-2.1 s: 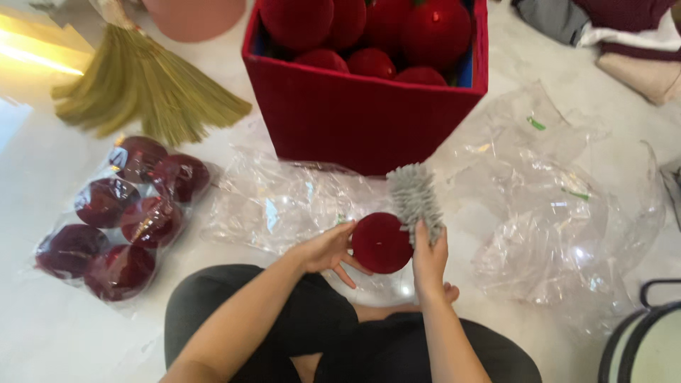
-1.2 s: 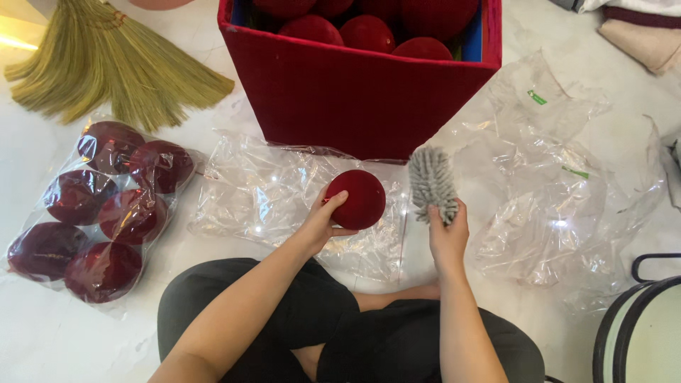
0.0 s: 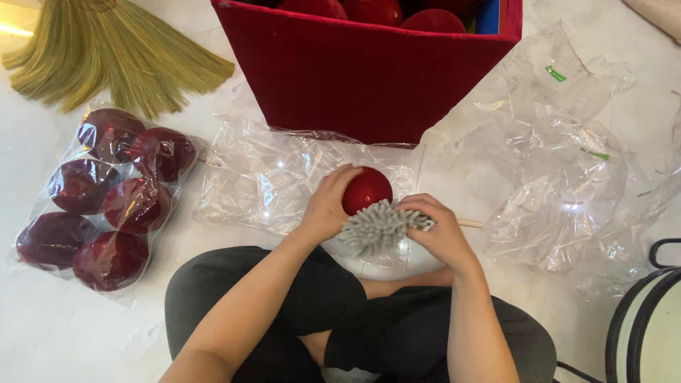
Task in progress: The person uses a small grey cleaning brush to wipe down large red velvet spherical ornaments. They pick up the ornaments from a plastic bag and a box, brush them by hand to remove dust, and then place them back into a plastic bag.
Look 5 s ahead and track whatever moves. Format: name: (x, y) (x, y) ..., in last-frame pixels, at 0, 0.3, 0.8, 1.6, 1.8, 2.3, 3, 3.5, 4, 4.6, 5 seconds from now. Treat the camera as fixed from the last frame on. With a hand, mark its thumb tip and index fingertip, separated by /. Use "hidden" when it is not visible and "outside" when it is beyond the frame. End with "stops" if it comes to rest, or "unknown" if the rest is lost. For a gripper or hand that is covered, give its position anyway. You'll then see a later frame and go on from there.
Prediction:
red velvet ball ornament: (365, 194) (387, 229) (362, 182) (359, 190) (357, 175) (371, 193) (355, 174) (345, 166) (343, 161) (347, 155) (339, 158)
small grey duster brush: (383, 226) (417, 195) (382, 229) (440, 177) (396, 204) (460, 170) (459, 183) (409, 181) (381, 189) (371, 189) (398, 172)
left hand: (375, 222)/(362, 170) (386, 257)/(387, 198) (365, 195)/(340, 156) (326, 158)/(358, 170) (325, 160)/(353, 171) (353, 182)/(355, 174) (333, 160)/(337, 163) (318, 159)/(333, 153) (327, 164)/(336, 160) (329, 164)/(332, 167) (308, 154)/(333, 158)
right hand: (405, 233)/(396, 210) (438, 212)/(439, 186) (412, 233)/(404, 211) (445, 200)/(452, 187) (418, 224)/(417, 197) (450, 195)/(461, 189) (447, 247)/(426, 248) (426, 260)/(421, 250) (411, 258)/(405, 249) (409, 255)/(403, 247) (419, 251)/(409, 242)

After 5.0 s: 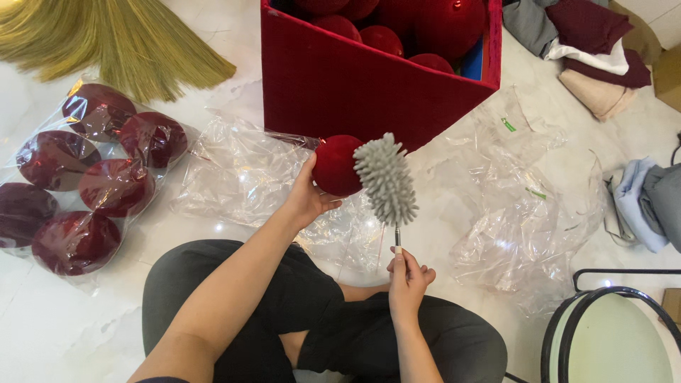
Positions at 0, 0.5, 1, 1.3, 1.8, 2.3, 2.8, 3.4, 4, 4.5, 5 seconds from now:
red velvet ball ornament: (339, 165) (346, 183) (342, 178) (336, 181) (338, 181) (340, 181) (341, 189) (337, 189) (325, 175) (315, 167) (322, 178)
small grey duster brush: (387, 185) (369, 207) (334, 214) (322, 220) (343, 216) (355, 214) (392, 181) (348, 211) (351, 202) (358, 201) (412, 187)
left hand: (314, 156)/(331, 164) (319, 158)/(349, 173) (317, 158)/(345, 174) (318, 160)/(342, 174) (289, 177)/(307, 187) (305, 169)/(320, 178) (316, 164)/(327, 172) (320, 169)/(330, 164) (309, 158)/(322, 153) (288, 155)/(302, 151) (303, 155)/(305, 149)
right hand: (400, 257)/(390, 249) (393, 261)/(386, 252) (382, 264)/(371, 263) (377, 262)/(375, 251) (392, 258)/(388, 252) (396, 258)/(391, 252) (404, 254)/(397, 246) (389, 262)/(381, 259) (386, 256)/(381, 255) (388, 253)/(381, 253) (406, 251)/(395, 260)

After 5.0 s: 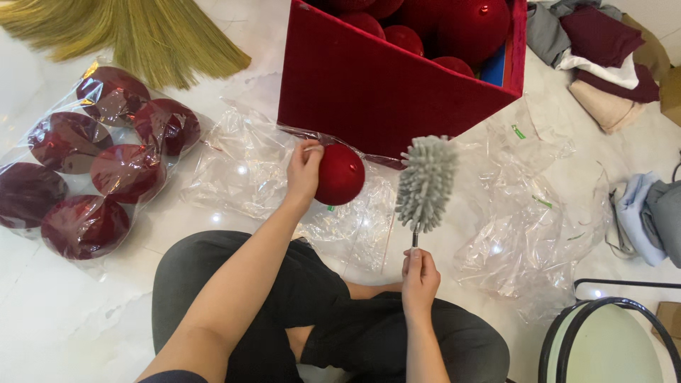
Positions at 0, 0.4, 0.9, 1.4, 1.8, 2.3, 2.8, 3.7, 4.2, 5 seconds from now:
red velvet ball ornament: (336, 174) (358, 190) (347, 208) (347, 188) (332, 163) (343, 172) (346, 175) (351, 186) (361, 190) (367, 185)
small grey duster brush: (426, 188) (349, 214) (364, 188) (388, 169) (375, 203) (355, 213) (374, 204) (390, 165) (417, 168) (388, 222)
left hand: (319, 150)/(321, 144) (355, 176)/(360, 168) (345, 182)/(353, 170) (335, 153)/(345, 153) (316, 139)/(330, 143) (325, 140)/(339, 147) (331, 148)/(345, 159) (338, 151)/(351, 165) (340, 155)/(356, 170) (351, 153)/(368, 167)
right hand: (417, 252)/(405, 260) (412, 234)/(414, 230) (415, 223)/(419, 222) (422, 224)/(419, 227) (417, 228)/(417, 228) (408, 228)/(410, 228) (414, 225)/(409, 227) (403, 222)/(395, 230) (412, 222)/(405, 228) (432, 232)/(438, 229)

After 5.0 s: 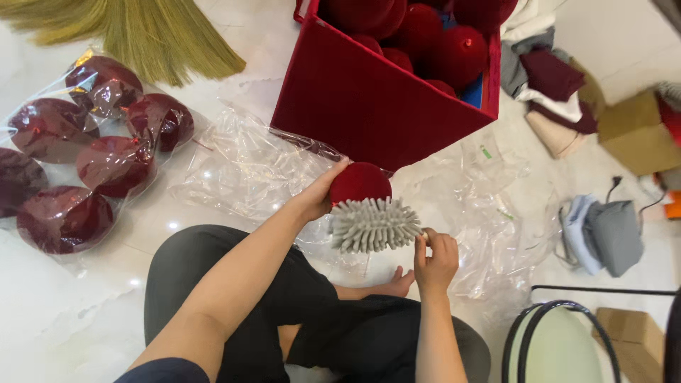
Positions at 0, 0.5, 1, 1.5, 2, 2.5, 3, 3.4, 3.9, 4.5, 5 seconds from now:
red velvet ball ornament: (360, 189) (350, 184) (356, 196) (357, 194) (331, 177) (343, 180) (351, 190) (358, 190) (360, 197) (370, 215) (362, 229)
small grey duster brush: (378, 224) (370, 222) (389, 205) (403, 188) (395, 203) (351, 209) (388, 195) (398, 190) (444, 198) (372, 243) (390, 222)
left hand: (347, 158)/(359, 173) (333, 156)/(343, 168) (348, 167)/(351, 174) (348, 161)/(352, 171) (307, 153)/(316, 165) (321, 161)/(322, 172) (340, 159)/(341, 173) (346, 160)/(346, 169) (353, 169)/(351, 172) (357, 190)/(354, 190) (352, 213)/(348, 213)
right hand: (418, 233)/(423, 231) (411, 236)/(412, 232) (407, 234)/(404, 237) (403, 238)/(396, 244) (402, 250)/(396, 249) (384, 243)/(387, 244) (396, 238)/(393, 242) (395, 238)/(391, 244) (432, 269)/(415, 272) (423, 297)/(427, 297) (432, 272)/(436, 266)

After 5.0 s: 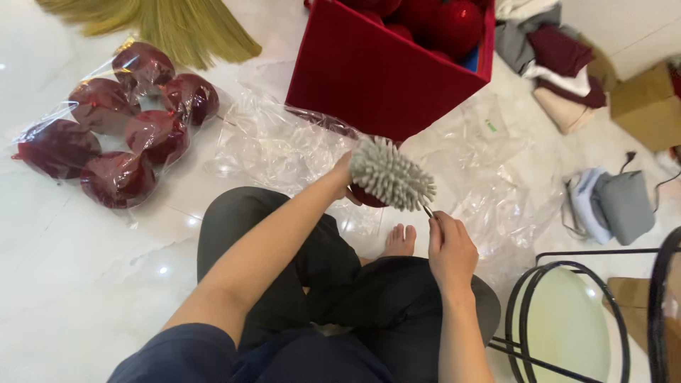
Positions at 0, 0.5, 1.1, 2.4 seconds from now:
red velvet ball ornament: (369, 187) (371, 155) (369, 168) (362, 150)
small grey duster brush: (394, 178) (366, 173) (402, 157) (373, 174)
left hand: (359, 170)/(356, 175) (361, 137)/(360, 141) (370, 136)/(362, 148) (355, 132)/(348, 138)
right hand: (432, 220)/(436, 216) (402, 201)/(405, 198) (412, 205)/(413, 203) (408, 208)/(409, 206)

